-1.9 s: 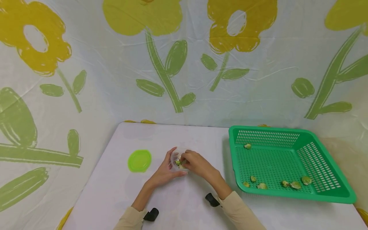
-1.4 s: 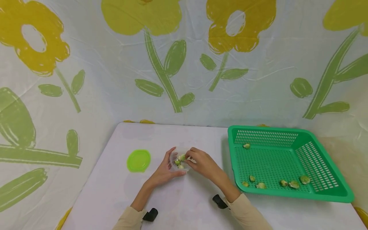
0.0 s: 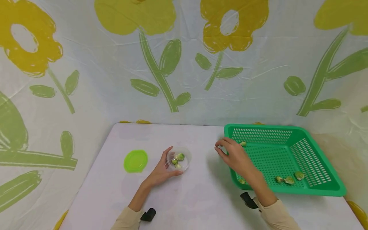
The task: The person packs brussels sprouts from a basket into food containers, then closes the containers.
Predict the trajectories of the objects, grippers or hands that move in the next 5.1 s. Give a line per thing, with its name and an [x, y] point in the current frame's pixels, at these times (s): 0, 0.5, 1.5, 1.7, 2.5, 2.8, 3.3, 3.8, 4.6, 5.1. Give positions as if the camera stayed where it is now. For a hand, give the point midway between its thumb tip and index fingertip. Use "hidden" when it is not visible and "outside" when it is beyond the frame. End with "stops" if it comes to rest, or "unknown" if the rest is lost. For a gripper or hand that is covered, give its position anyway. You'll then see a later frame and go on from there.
small brussels sprout: [249, 175] [249, 175] [249, 175] [249, 175] [249, 175] [248, 175] [247, 168] [243, 159] [233, 148] [223, 144]
right hand: [217, 150] [231, 151] [242, 165] [242, 168] [245, 177] [246, 178] [245, 170] [243, 161] [234, 150] [222, 147]

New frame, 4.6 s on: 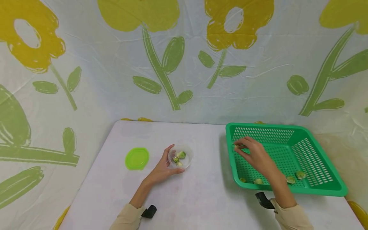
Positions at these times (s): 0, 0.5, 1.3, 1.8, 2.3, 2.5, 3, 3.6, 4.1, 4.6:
small brussels sprout: [235, 147] [225, 143] [205, 147] [194, 150] [186, 153] [184, 155] [182, 158] hidden hidden hidden
right hand: [236, 149] [224, 145] [203, 148] [192, 150] [185, 154] [183, 156] [181, 160] stops

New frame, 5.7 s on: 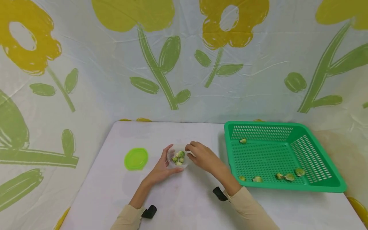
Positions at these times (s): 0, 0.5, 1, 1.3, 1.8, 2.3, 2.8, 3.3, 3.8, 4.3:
right hand: [188, 155] [196, 151] [211, 148] [221, 148] [234, 151] [240, 160] [240, 168] [238, 177] [241, 181] [240, 176]

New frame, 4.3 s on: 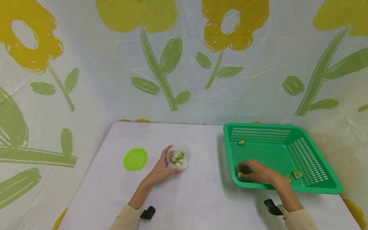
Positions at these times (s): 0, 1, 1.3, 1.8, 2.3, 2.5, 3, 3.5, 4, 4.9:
yellow-green brussels sprout: [240, 175] [240, 154] [238, 151] [231, 147] [221, 147] [216, 147] [204, 148] [193, 150] [184, 153] [181, 157]
right hand: [239, 177] [242, 157] [240, 154] [232, 151] [223, 150] [219, 150] [205, 150] [193, 153] [185, 155] [181, 161]

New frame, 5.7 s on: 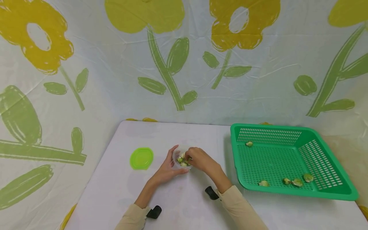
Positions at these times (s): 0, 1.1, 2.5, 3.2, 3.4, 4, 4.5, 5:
right hand: [188, 162] [190, 158] [225, 152] [245, 156] [249, 159] [255, 172] [260, 181] [262, 186]

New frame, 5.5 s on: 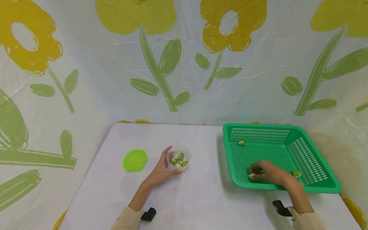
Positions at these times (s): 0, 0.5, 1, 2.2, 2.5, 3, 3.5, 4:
pale brussels sprout: [252, 176] [249, 167] [245, 157] [229, 146] [223, 144] [210, 144] [198, 147] [188, 150]
right hand: [252, 179] [248, 168] [245, 161] [230, 147] [223, 147] [210, 147] [197, 149] [187, 151]

